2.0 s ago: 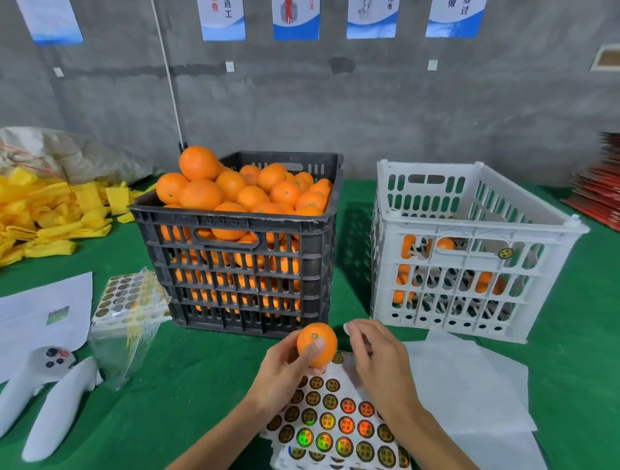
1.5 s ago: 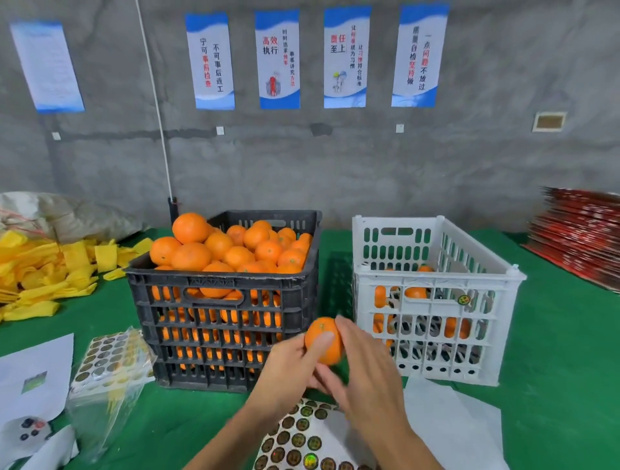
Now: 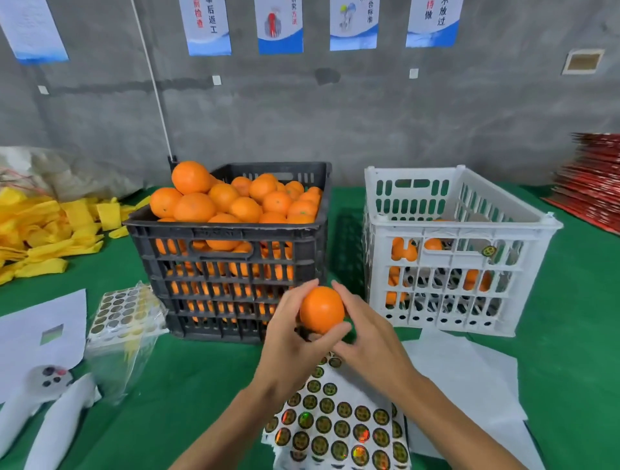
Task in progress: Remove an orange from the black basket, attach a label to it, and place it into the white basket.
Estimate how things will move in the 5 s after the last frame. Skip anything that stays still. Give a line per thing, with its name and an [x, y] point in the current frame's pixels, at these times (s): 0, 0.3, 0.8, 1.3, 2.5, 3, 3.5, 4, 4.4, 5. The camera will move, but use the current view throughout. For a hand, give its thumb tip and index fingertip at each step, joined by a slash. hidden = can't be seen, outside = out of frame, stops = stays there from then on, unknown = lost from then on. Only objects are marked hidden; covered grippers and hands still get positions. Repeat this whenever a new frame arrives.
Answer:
orange: [322, 309] [305, 344] [307, 343] [308, 344] [367, 247] hidden hidden hidden hidden hidden
orange: hidden hidden hidden hidden hidden hidden [298, 190] [324, 329] [303, 337] [308, 341]
sheet of round holographic stickers: [339, 412] [339, 412] [338, 405] [341, 412] [348, 370] [348, 370] [348, 370] [348, 370] [330, 386] [335, 381]
left hand: [344, 322]/[324, 282] [322, 343]/[305, 321] [318, 337]/[308, 324] [321, 342]/[310, 325] [348, 250]/[352, 232] [306, 211]/[295, 213] [312, 203]/[296, 186] [347, 342]/[337, 306] [320, 341]/[304, 320] [321, 342]/[308, 326]
right hand: [316, 336]/[329, 279] [323, 378]/[331, 335] [334, 360]/[333, 370] [328, 368]/[332, 371] [351, 271]/[387, 226] [400, 220]/[403, 198] [372, 241]/[368, 219] [322, 350]/[329, 296] [320, 407]/[313, 367] [327, 399]/[323, 369]

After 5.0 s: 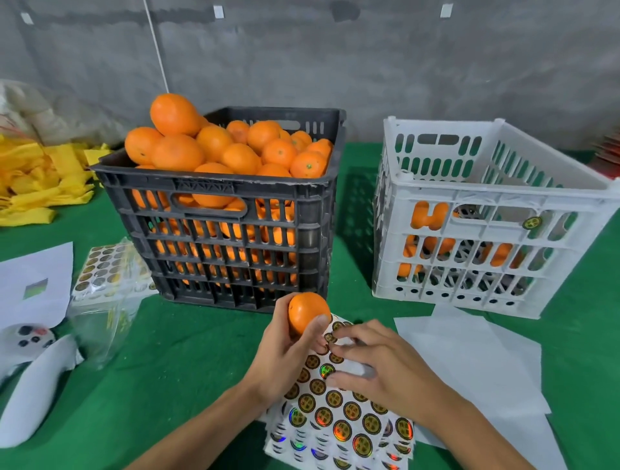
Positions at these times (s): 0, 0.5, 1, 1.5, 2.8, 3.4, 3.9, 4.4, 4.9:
orange: [309, 314] [310, 315] [313, 314] [408, 205] hidden hidden hidden hidden hidden
orange: [309, 166] [309, 166] [309, 166] [309, 166] [326, 260] [317, 313] [311, 310] [314, 318] [314, 317]
sheet of round holographic stickers: [341, 390] [347, 398] [386, 440] [386, 440] [386, 440] [341, 393] [338, 397] [338, 401] [341, 406]
left hand: [323, 317]/[310, 298] [322, 318]/[310, 297] [322, 314]/[315, 294] [392, 226]/[388, 202] [346, 286]/[332, 223] [337, 320]/[314, 289] [320, 313]/[308, 290] [327, 320]/[314, 298] [320, 316]/[315, 301]
right hand: [327, 379]/[324, 343] [334, 350]/[331, 357] [337, 314]/[333, 312] [390, 232]/[432, 183] [338, 288]/[350, 230] [323, 405]/[318, 345] [319, 391]/[316, 355] [327, 374]/[320, 368] [321, 399]/[319, 369]

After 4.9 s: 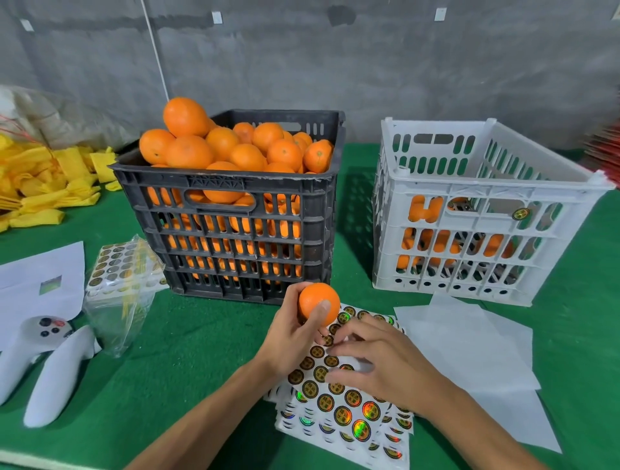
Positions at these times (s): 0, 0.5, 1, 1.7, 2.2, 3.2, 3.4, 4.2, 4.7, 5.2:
orange: [319, 304] [322, 305] [327, 289] hidden hidden hidden hidden hidden hidden hidden
orange: hidden hidden hidden hidden hidden [325, 307] [319, 302] [325, 310] [325, 314] [336, 321]
sheet of round holographic stickers: [347, 378] [343, 376] [343, 376] [343, 376] [343, 376] [353, 374] [352, 365] [349, 387] [352, 401] [416, 313]
round sticker: hidden [362, 303] [343, 274] hidden hidden hidden hidden hidden hidden hidden
left hand: [325, 303]/[320, 290] [332, 306]/[322, 287] [336, 278]/[336, 272] [313, 153]/[310, 149] [287, 172]/[285, 163] [342, 316]/[319, 285] [339, 312]/[312, 279] [342, 316]/[318, 291] [338, 320]/[317, 293] [354, 341]/[331, 294]
right hand: [327, 378]/[325, 353] [370, 304]/[366, 311] [322, 323]/[343, 275] [394, 189]/[419, 162] [391, 204]/[412, 167] [362, 395]/[353, 348] [347, 401]/[333, 357] [340, 401]/[330, 363] [338, 377]/[333, 367] [383, 306]/[377, 315]

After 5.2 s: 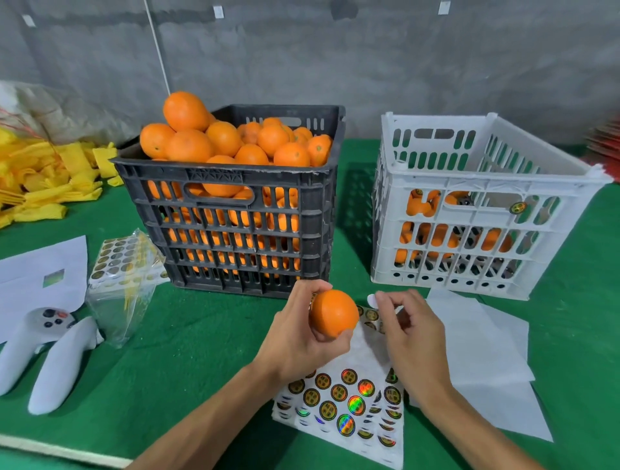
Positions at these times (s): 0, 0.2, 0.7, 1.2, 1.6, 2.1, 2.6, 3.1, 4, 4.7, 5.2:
orange: [333, 313] [337, 316] [376, 206] hidden hidden hidden hidden hidden hidden hidden hidden
orange: hidden hidden hidden hidden hidden [342, 253] [322, 309] [316, 307] [319, 308] [342, 254] [452, 136]
sheet of round holographic stickers: [344, 373] [344, 373] [344, 373] [344, 373] [344, 373] [344, 373] [350, 361] [338, 331] [329, 327] stops
round sticker: [372, 300] [358, 306] hidden hidden hidden hidden hidden hidden hidden hidden hidden
left hand: [351, 333]/[329, 287] [357, 337]/[334, 290] [400, 230]/[372, 173] [297, 173]/[288, 141] [301, 179]/[291, 139] [368, 265]/[359, 221] [337, 308]/[328, 286] [337, 310]/[328, 283] [339, 311]/[329, 282] [361, 268]/[345, 228] [432, 109]/[412, 91]
right hand: [379, 298]/[374, 307] [365, 311]/[361, 314] [368, 244]/[405, 193] [423, 182]/[450, 150] [415, 202]/[431, 171] [339, 275]/[350, 224] [344, 343]/[340, 324] [339, 354]/[333, 315] [356, 303]/[349, 309] [353, 274]/[359, 235] [443, 132]/[466, 116]

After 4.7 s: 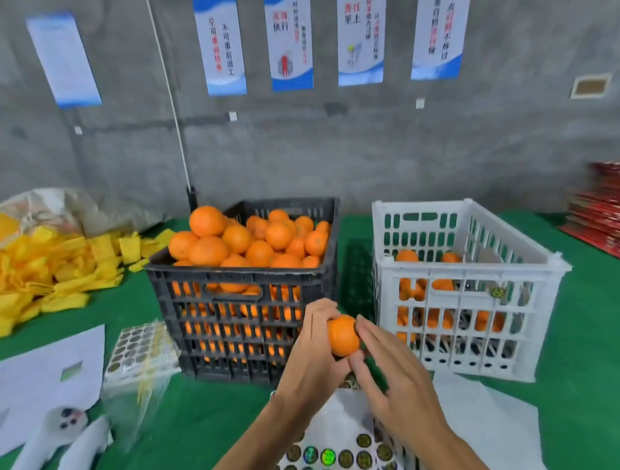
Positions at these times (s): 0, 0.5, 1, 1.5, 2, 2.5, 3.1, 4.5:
orange: [342, 335] [426, 231] hidden hidden hidden hidden hidden hidden
large orange: [207, 222] [207, 222] [203, 210] [312, 259] [340, 377] [334, 377] [335, 378] [410, 234]
left hand: [360, 349]/[343, 312] [406, 209]/[390, 193] [221, 218]/[208, 195] [324, 284]/[322, 247] [357, 398]/[337, 352] [348, 393]/[325, 349] [348, 394]/[326, 349] [402, 257]/[397, 209]
right hand: [352, 357]/[356, 319] [416, 230]/[435, 214] [347, 274]/[351, 256] [336, 284]/[339, 251] [365, 398]/[356, 393] [347, 439]/[344, 425] [347, 435]/[348, 418] [411, 252]/[430, 221]

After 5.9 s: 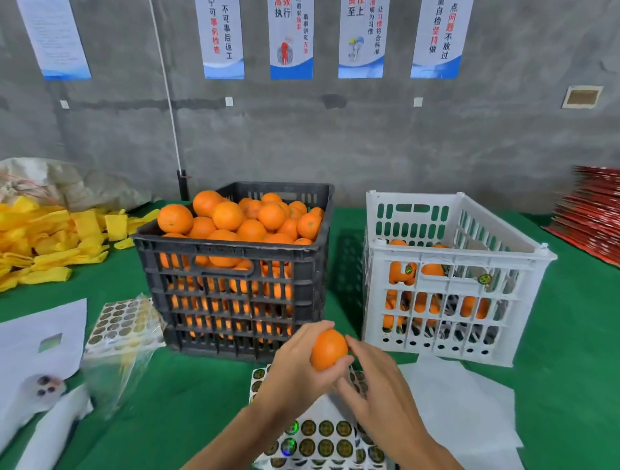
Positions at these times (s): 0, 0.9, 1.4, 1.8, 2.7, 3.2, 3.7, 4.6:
large orange: [328, 350] [314, 364] [310, 364] [309, 364] [321, 370] [318, 366] [413, 210] hidden
orange: [228, 216] [228, 216] [228, 216] [228, 216] [228, 216] [228, 216] [228, 216] [289, 215]
sheet of round holographic stickers: [320, 419] [318, 384] [313, 394] [315, 401] [329, 406] stops
round sticker: hidden hidden hidden hidden [347, 376] [328, 355] hidden hidden
left hand: [352, 359]/[339, 321] [315, 355]/[314, 343] [304, 350]/[309, 343] [302, 350]/[307, 342] [323, 359]/[323, 347] [320, 350]/[325, 341] [376, 208]/[379, 192] [304, 229]/[295, 190]
right hand: [331, 374]/[342, 334] [323, 431]/[315, 401] [323, 426]/[317, 405] [326, 428]/[321, 397] [353, 373]/[349, 382] [328, 389]/[328, 353] [411, 240]/[433, 202] [348, 261]/[352, 229]

